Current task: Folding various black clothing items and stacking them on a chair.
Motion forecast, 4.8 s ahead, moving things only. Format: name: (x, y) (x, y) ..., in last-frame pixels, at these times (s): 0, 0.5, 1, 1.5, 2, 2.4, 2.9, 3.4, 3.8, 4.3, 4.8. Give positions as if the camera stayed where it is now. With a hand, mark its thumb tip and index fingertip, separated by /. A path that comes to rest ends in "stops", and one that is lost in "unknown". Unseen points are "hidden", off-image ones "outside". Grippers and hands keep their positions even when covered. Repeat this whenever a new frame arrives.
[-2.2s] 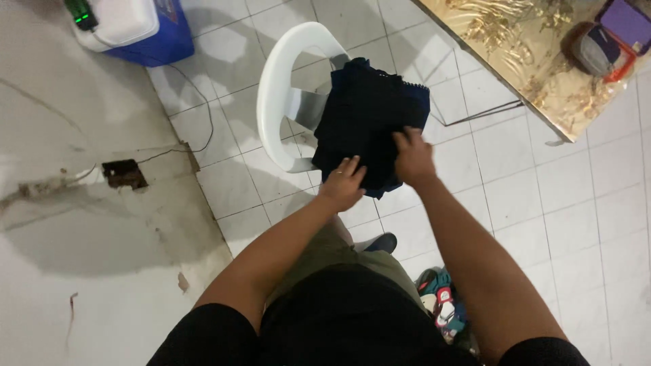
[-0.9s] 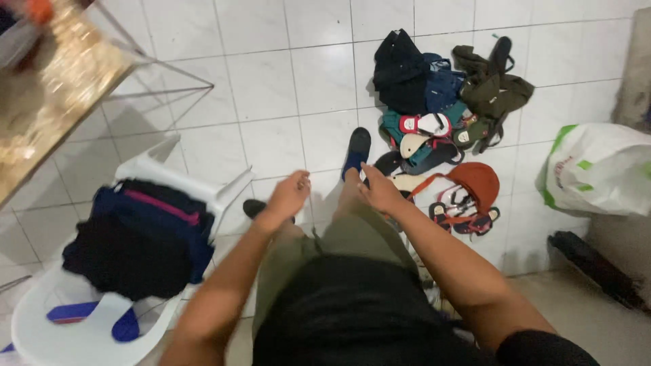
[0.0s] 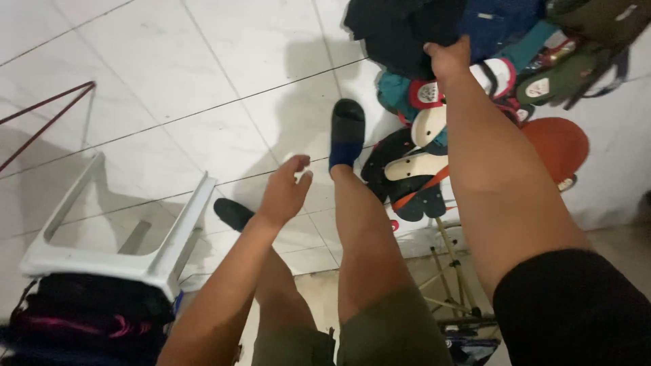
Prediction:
black shorts: (402, 30) (317, 143) outside hidden outside hidden hidden hidden hidden hidden hidden
left hand: (311, 171)/(308, 156) (281, 193)/(265, 164) (214, 365)/(251, 321) outside unknown
right hand: (430, 40)/(453, 36) (338, 236)/(334, 200) (338, 314)/(305, 317) outside unknown

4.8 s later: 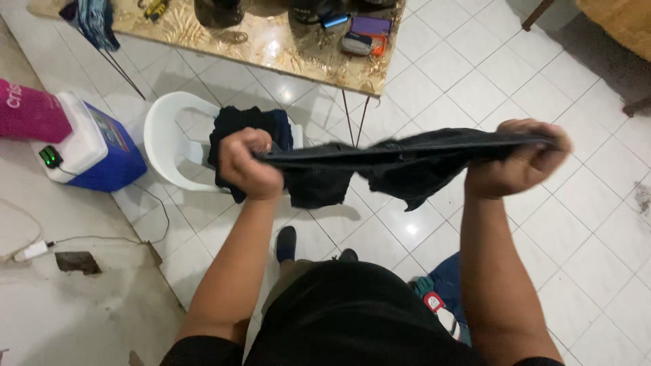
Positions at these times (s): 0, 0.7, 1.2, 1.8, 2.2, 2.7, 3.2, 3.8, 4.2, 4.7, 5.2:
black shorts: (387, 166) (351, 180) (348, 174) (422, 108) (368, 194) (383, 179) (364, 168) (373, 171) (377, 183) (381, 135) (332, 203)
left hand: (240, 132)/(252, 129) (334, 89)/(343, 101) (323, 159)/(326, 140) (314, 106)/(328, 93) (350, 166)/(358, 158) (343, 159)/(349, 154) (323, 143)/(322, 138) (333, 166)/(335, 147) (333, 153)/(327, 144) (311, 130)/(342, 138) (296, 188)/(295, 188)
right hand: (533, 129)/(537, 122) (372, 132)/(371, 109) (393, 163)/(395, 149) (489, 106)/(454, 93) (424, 160)/(413, 164) (452, 147)/(417, 148) (409, 141)/(410, 138) (414, 174)/(420, 157) (430, 171)/(440, 161) (464, 147)/(417, 145) (358, 176)/(356, 178)

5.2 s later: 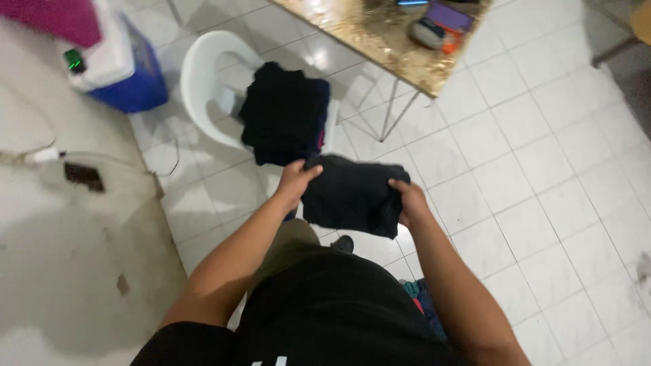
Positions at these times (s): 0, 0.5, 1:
black shorts: (353, 196) (286, 48) (291, 95)
left hand: (321, 169)/(320, 169) (239, 59)/(239, 61) (286, 125)/(280, 107)
right hand: (390, 180)/(385, 180) (332, 70)/(329, 66) (305, 116)/(304, 98)

